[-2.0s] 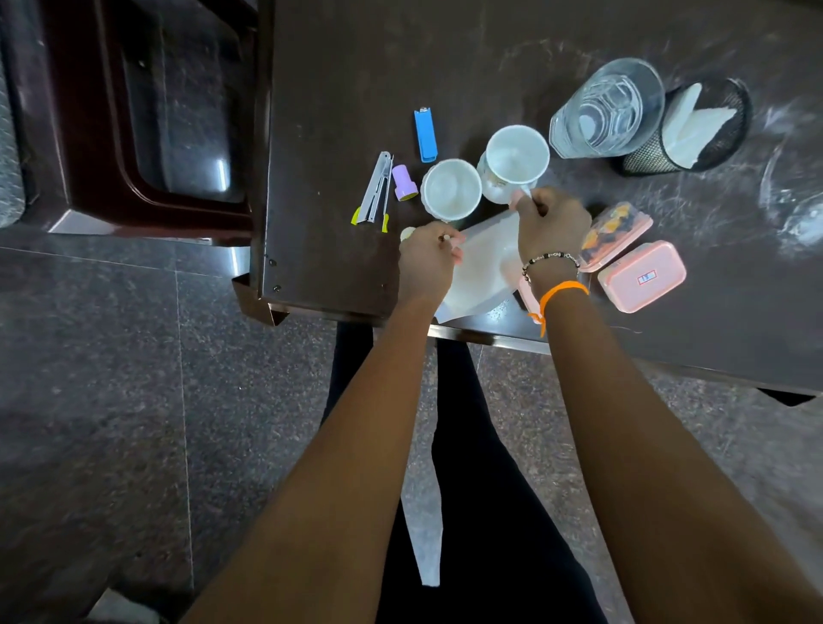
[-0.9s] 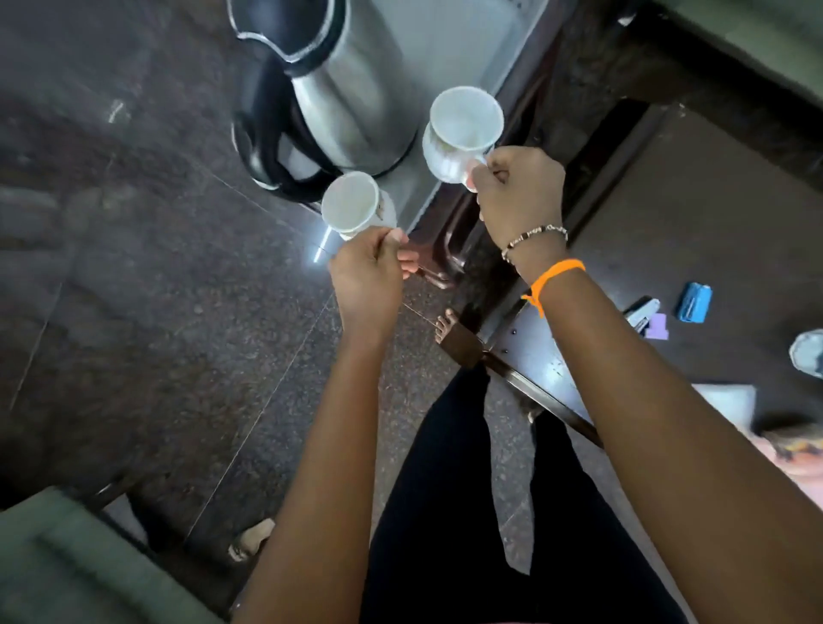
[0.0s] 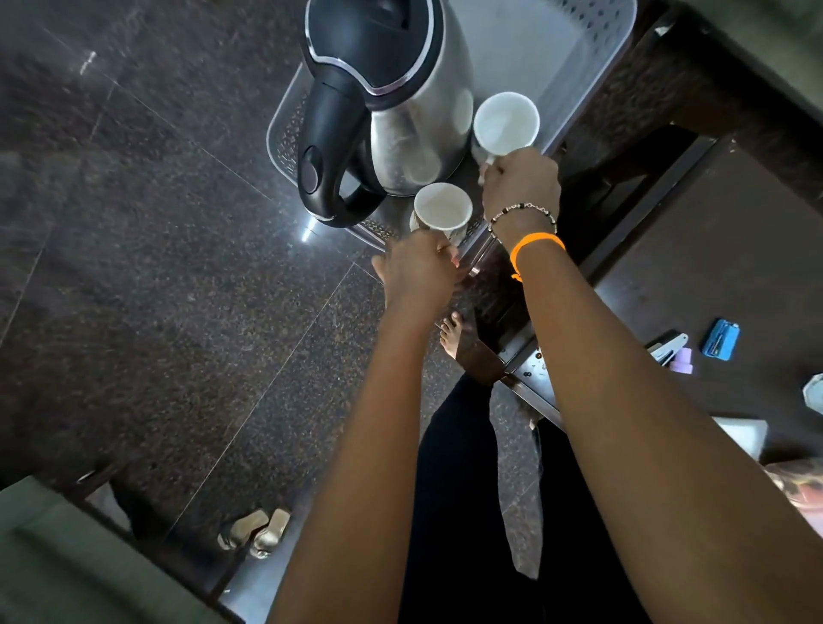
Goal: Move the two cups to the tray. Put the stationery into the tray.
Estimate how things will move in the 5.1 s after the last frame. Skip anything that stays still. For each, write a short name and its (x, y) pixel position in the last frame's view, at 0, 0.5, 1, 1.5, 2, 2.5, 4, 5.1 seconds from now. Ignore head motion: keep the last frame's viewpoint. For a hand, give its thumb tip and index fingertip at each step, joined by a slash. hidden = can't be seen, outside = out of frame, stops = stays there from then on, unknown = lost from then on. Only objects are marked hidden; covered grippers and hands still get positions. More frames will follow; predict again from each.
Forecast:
grey stapler with yellow tips: (669, 347) (669, 347) (669, 347) (669, 347) (653, 347) (567, 216) (534, 67) (534, 67)
small purple bottle: (682, 362) (682, 362) (682, 362) (682, 362) (682, 356) (630, 211) (557, 81) (557, 81)
glue stick with white cap: (665, 400) (665, 400) (665, 400) (665, 400) (665, 400) (665, 400) (665, 400) (675, 360)
left hand: (445, 244)/(448, 245) (437, 253)/(434, 235) (590, 365)/(597, 365) (645, 398)/(661, 393) (636, 373)/(652, 366) (564, 270)/(576, 255) (638, 412)/(663, 402) (645, 356)/(658, 359)
right hand: (488, 163)/(497, 168) (489, 189)/(478, 191) (626, 338)/(615, 335) (689, 381)/(697, 363) (689, 361)/(698, 360) (628, 224)/(655, 219) (726, 354)/(711, 338) (709, 355)/(709, 355)

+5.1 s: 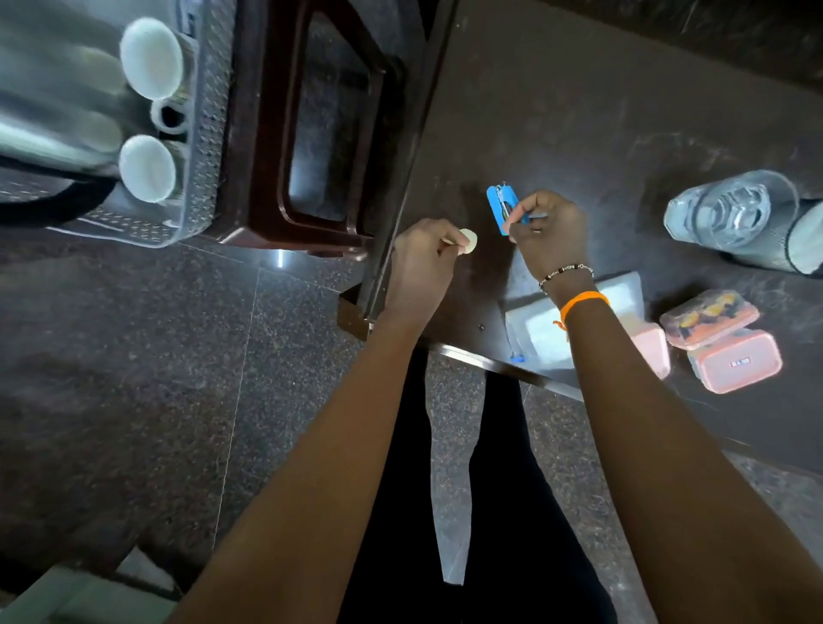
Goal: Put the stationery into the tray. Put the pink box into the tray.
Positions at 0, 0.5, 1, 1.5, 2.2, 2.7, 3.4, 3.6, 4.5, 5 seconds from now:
small blue stapler: (505, 208) (225, 11) outside stops
glue stick with white cap: (465, 241) (162, 13) outside stops
pink-lidded box with yellow and dark contents: (709, 316) (709, 316) (709, 316) (709, 316) (709, 316) (709, 316) (703, 310) (712, 309) (306, 136) outside
pink-lidded box: (737, 360) (737, 360) (737, 360) (737, 360) (737, 360) (745, 351) (724, 349) (730, 345) (403, 147) outside
left hand: (445, 249)/(459, 246) (133, 7)/outside outside (288, 150)/(305, 131) (612, 349)/(624, 348) (625, 343)/(613, 321) (714, 341)/(689, 290) (725, 341)/(696, 299) (285, 192)/(285, 207) outside
right hand: (513, 222)/(509, 221) (219, 31)/(197, 2) outside (357, 132)/(338, 125) (675, 357)/(666, 339) (720, 347)/(715, 354) (707, 368)/(721, 382) (716, 369)/(730, 380) (436, 173)/(432, 169) outside

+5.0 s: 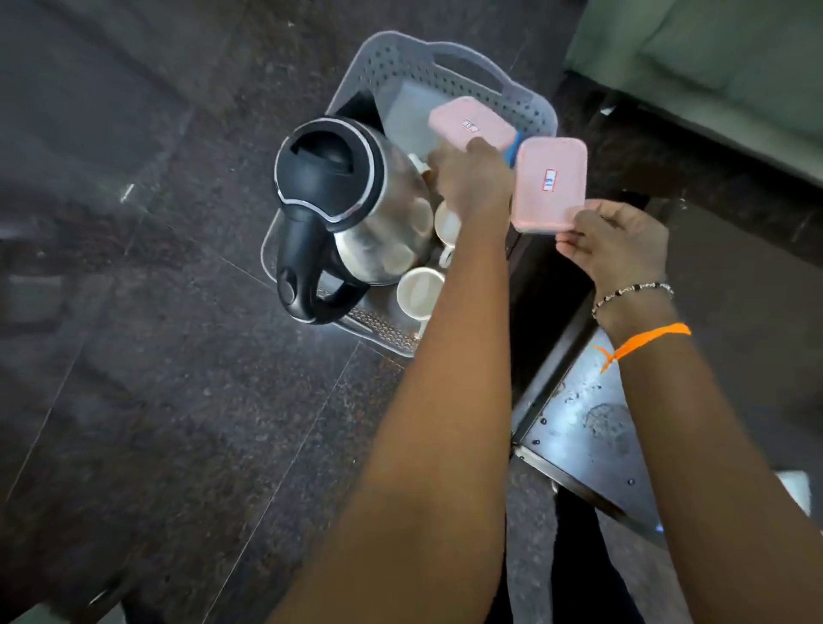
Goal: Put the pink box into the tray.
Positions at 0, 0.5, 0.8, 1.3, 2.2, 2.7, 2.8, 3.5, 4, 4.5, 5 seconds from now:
pink-lidded box with yellow and dark contents: (472, 127) (435, 125) stops
pink-lidded box: (549, 184) (553, 140) (455, 122) (436, 100) (436, 89) stops
pink-lidded box: (803, 567) (803, 567) (803, 567) (803, 567) (803, 567) (802, 556) (790, 551) (765, 467) (580, 280) (450, 158) (433, 145)
left hand: (462, 148)/(451, 156) (456, 160)/(447, 151) (459, 182)/(453, 157) (451, 221)/(443, 190) (654, 418)/(670, 419) (766, 534)/(764, 536) (770, 537)/(765, 539) (698, 483)/(706, 483) (496, 336)/(517, 327) (449, 261)/(457, 246) (459, 251)/(469, 245)
right hand: (571, 211)/(571, 207) (587, 167)/(581, 153) (492, 130)/(479, 122) (464, 110)/(461, 119) (720, 444)/(729, 443) outside (807, 573)/outside (774, 501)/(795, 511) (612, 300)/(620, 303) (490, 153)/(478, 162) (472, 137)/(465, 136)

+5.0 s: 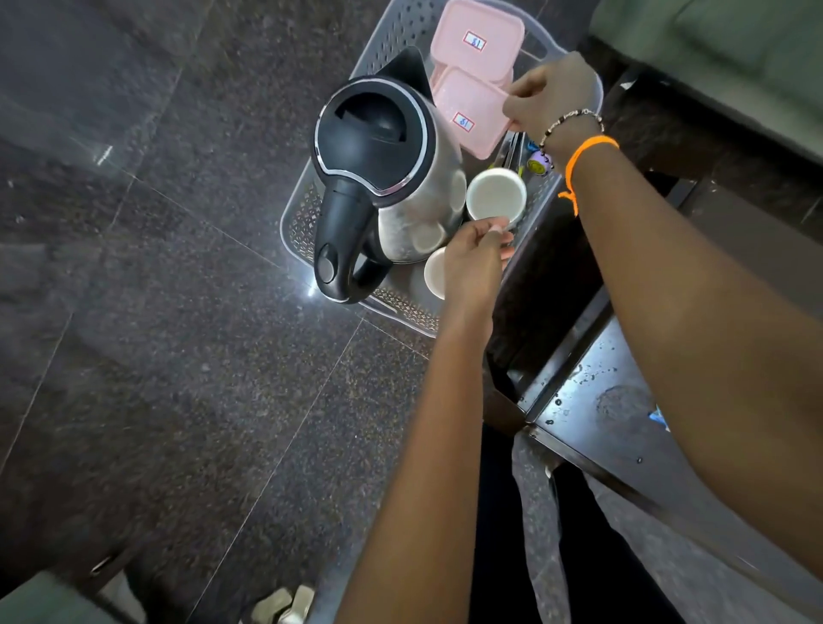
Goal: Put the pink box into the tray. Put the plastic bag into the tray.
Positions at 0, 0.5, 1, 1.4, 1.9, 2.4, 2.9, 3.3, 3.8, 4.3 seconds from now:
translucent plastic zip bag: (706, 421) (706, 421) (706, 421) (706, 421) (706, 421) (706, 421) (700, 400) (695, 401) (575, 270) (490, 89)
left hand: (497, 229)/(508, 223) (502, 224)/(514, 212) (500, 213)/(512, 204) (502, 209)/(514, 199) (536, 244)/(553, 234) (673, 412)/(682, 410) (707, 456)/(701, 455) (727, 440)/(722, 367) (594, 287)/(573, 259) (518, 198)/(530, 153)
right hand: (513, 106)/(504, 104) (500, 97)/(497, 98) (516, 49)/(523, 23) (514, 60)/(529, 31) (585, 164)/(583, 154) (743, 445)/(734, 431) (759, 435)/(787, 426) (751, 425)/(755, 417) (630, 321)/(626, 294) (553, 115)/(552, 108)

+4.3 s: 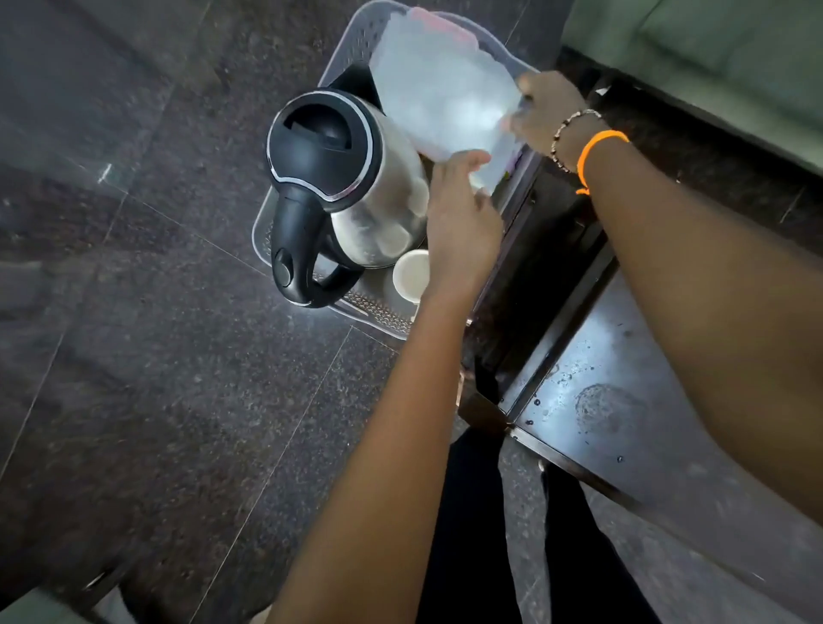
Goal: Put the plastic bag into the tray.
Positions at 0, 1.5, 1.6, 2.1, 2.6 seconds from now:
translucent plastic zip bag: (445, 98) (466, 101) (466, 101) hidden hidden
left hand: (471, 201)/(482, 158) (686, 388)/(701, 370) (736, 441)/(745, 425) outside outside
right hand: (508, 121)/(508, 115) (744, 402)/(722, 378) (785, 456)/(760, 436) outside outside

